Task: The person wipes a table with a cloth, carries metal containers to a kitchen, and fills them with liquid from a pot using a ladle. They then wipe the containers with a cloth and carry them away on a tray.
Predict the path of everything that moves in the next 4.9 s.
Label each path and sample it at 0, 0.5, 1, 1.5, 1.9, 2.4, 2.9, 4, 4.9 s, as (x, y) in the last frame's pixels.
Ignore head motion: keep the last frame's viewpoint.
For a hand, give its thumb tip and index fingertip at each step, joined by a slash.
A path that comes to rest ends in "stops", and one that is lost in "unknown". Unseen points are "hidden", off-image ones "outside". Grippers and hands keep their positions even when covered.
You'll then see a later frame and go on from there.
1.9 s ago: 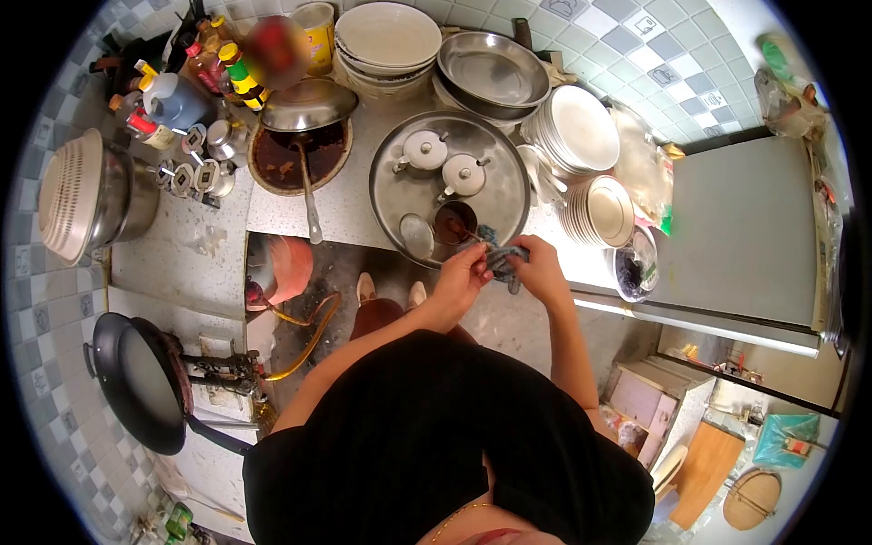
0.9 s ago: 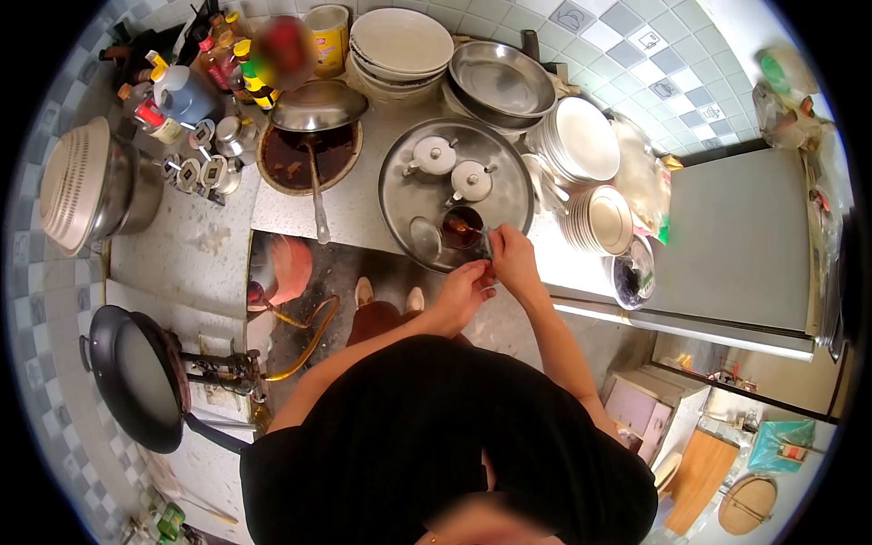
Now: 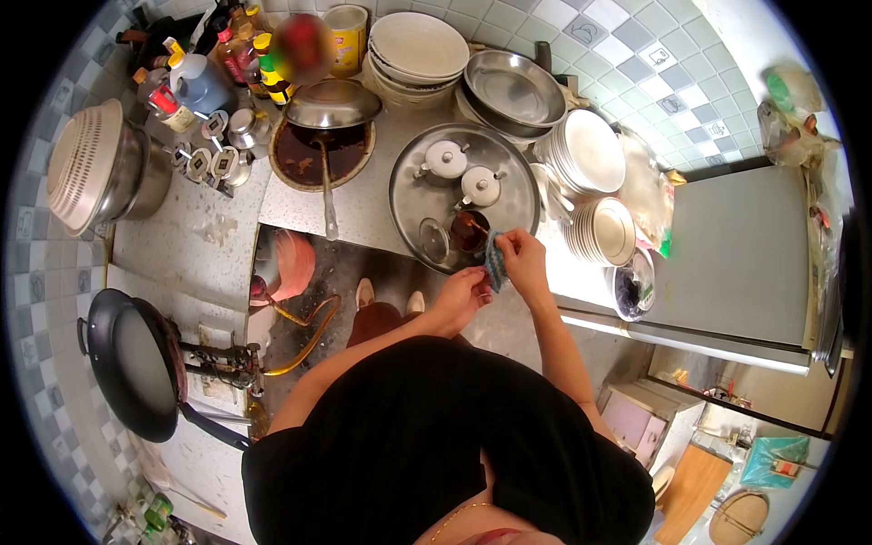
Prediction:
blue-grey striped cloth: (495, 260) (499, 255) (503, 249) (505, 244) (509, 232) (511, 250) (519, 261) (492, 287) (498, 287)
small round steel lid: (433, 241) (433, 241) (433, 241) (433, 241) (433, 241) (433, 241) (431, 241) (467, 241) (466, 222)
left hand: (480, 268)/(486, 266) (486, 264)/(489, 259) (500, 264)/(502, 247) (509, 270)/(504, 243) (515, 257)/(514, 228) (431, 220)/(439, 207) (419, 239)/(434, 205) (461, 269)/(455, 261) (461, 252)/(458, 251)
right hand: (500, 235)/(503, 239) (501, 229)/(500, 232) (508, 229)/(507, 226) (518, 228)/(516, 219) (510, 238)/(516, 217) (538, 225)/(527, 226) (550, 237)/(535, 230) (513, 268)/(504, 263) (514, 266)/(505, 263)

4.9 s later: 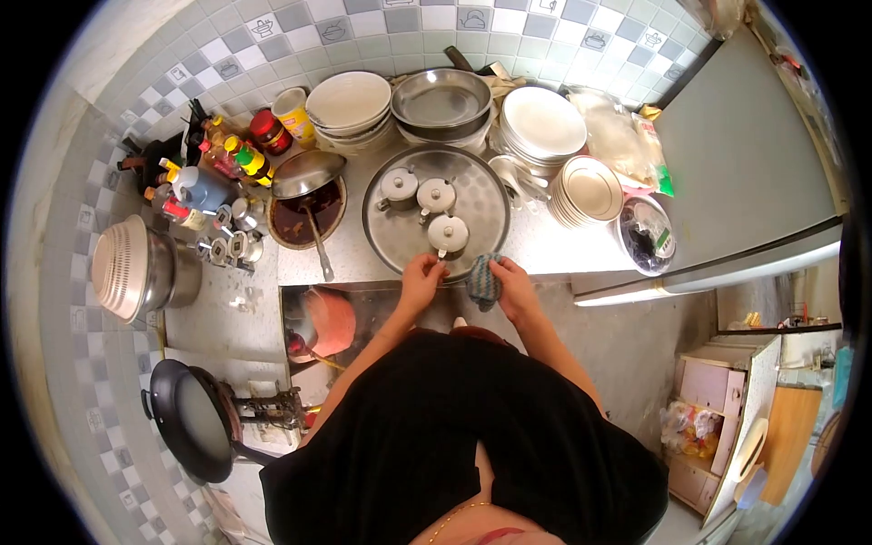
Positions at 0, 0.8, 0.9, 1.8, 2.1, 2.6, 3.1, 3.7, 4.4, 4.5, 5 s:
blue-grey striped cloth: (484, 281) (469, 275) (470, 274) (468, 268) (486, 267) (467, 309) (457, 267) (432, 261) (422, 306) (389, 330) (379, 346)
small steel pot with handle: (447, 236) (452, 238) (452, 237) (432, 233) (413, 237) (361, 309) (334, 369) (338, 355) (340, 336) (337, 339) (319, 362)
small round steel lid: (447, 233) (451, 235) (451, 234) (432, 229) (412, 232) (359, 304) (335, 362) (336, 351) (341, 327) (338, 329) (321, 348)
left hand: (443, 260)/(441, 261) (445, 262)/(445, 264) (446, 261)/(445, 263) (424, 261)/(429, 262) (408, 266)/(415, 264) (366, 339)/(374, 338) (342, 398)/(350, 396) (348, 389)/(357, 384) (348, 368)/(358, 365) (347, 369)/(358, 366) (336, 392)/(345, 390)
right hand: (492, 256)/(484, 257) (481, 249)/(467, 251) (483, 248)/(468, 250) (491, 239)/(474, 232) (508, 239)/(487, 229) (494, 319)/(489, 322) (486, 237)/(474, 239) (446, 262)/(433, 249) (427, 288)/(403, 281) (397, 318)/(371, 315) (383, 337)/(361, 339)

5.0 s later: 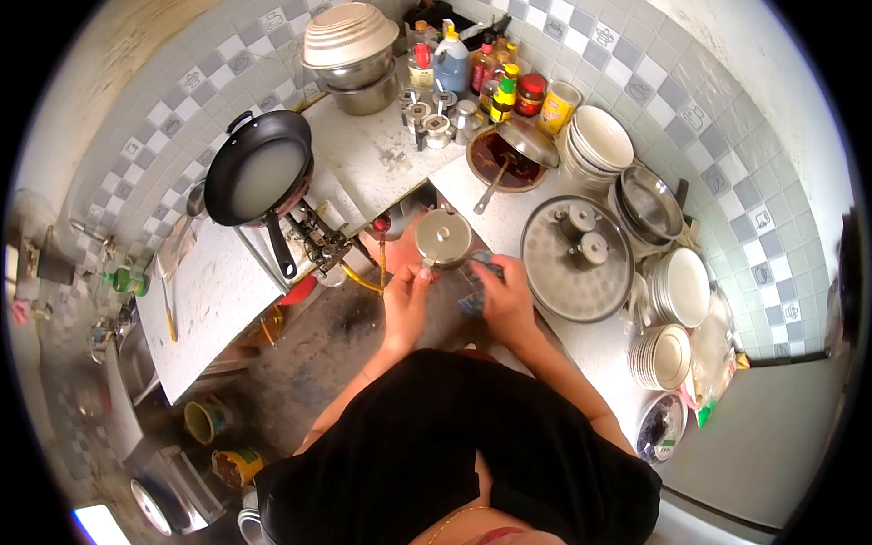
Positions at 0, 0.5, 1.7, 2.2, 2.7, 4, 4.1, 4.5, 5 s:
blue-grey striped cloth: (476, 283) (422, 331) (195, 309) (195, 309) (195, 309) hidden hidden hidden hidden
small steel pot with handle: (444, 240) (340, 318) (424, 223) (462, 190) (438, 166) (510, 180) (518, 178) (513, 170) (515, 162)
small round steel lid: (443, 237) (338, 316) (422, 220) (460, 187) (436, 163) (510, 175) (518, 173) (512, 165) (515, 158)
small lidded steel pot: (590, 249) (590, 249) (590, 249) (590, 249) (590, 249) (590, 249) (590, 249) (592, 252) (604, 263)
round steel cover plate: (527, 143) (527, 143) (527, 143) (531, 146) (522, 155) (508, 160) stops
left hand: (425, 269)/(431, 276) (332, 350)/(339, 351) (399, 238)/(407, 246) (445, 201)/(451, 201) (419, 176)/(424, 182) (487, 183)/(488, 190) (494, 181)/(495, 188) (492, 172)/(492, 179) (494, 161)/(491, 168)
right hand: (496, 279)/(487, 261) (415, 317)/(401, 316) (523, 300)/(516, 300) (524, 171)/(527, 165) (500, 162)/(498, 159) (562, 259)/(574, 271) (559, 246)/(569, 258) (558, 213)/(572, 237) (570, 232)/(583, 248)

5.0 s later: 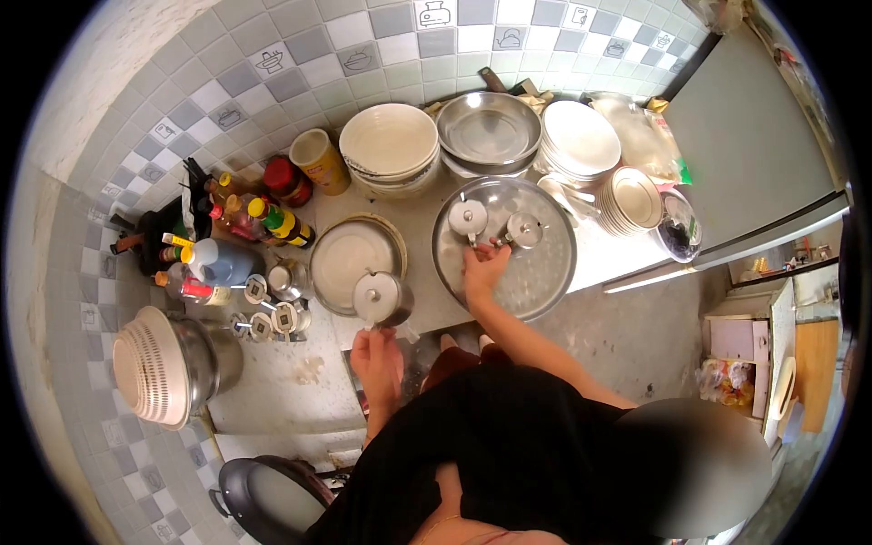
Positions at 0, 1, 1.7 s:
small steel pot with handle: (381, 298) (437, 270) (550, 268)
small round steel lid: (376, 296) (431, 266) (546, 261)
small lidded steel pot: (467, 218) (497, 277) (580, 290)
small lidded steel pot: (523, 230) (524, 240) (610, 256)
left hand: (374, 327)/(381, 332) (423, 297)/(430, 301) (533, 293)/(537, 297)
right hand: (468, 244)/(490, 237) (531, 260)/(522, 274) (608, 276)/(599, 290)

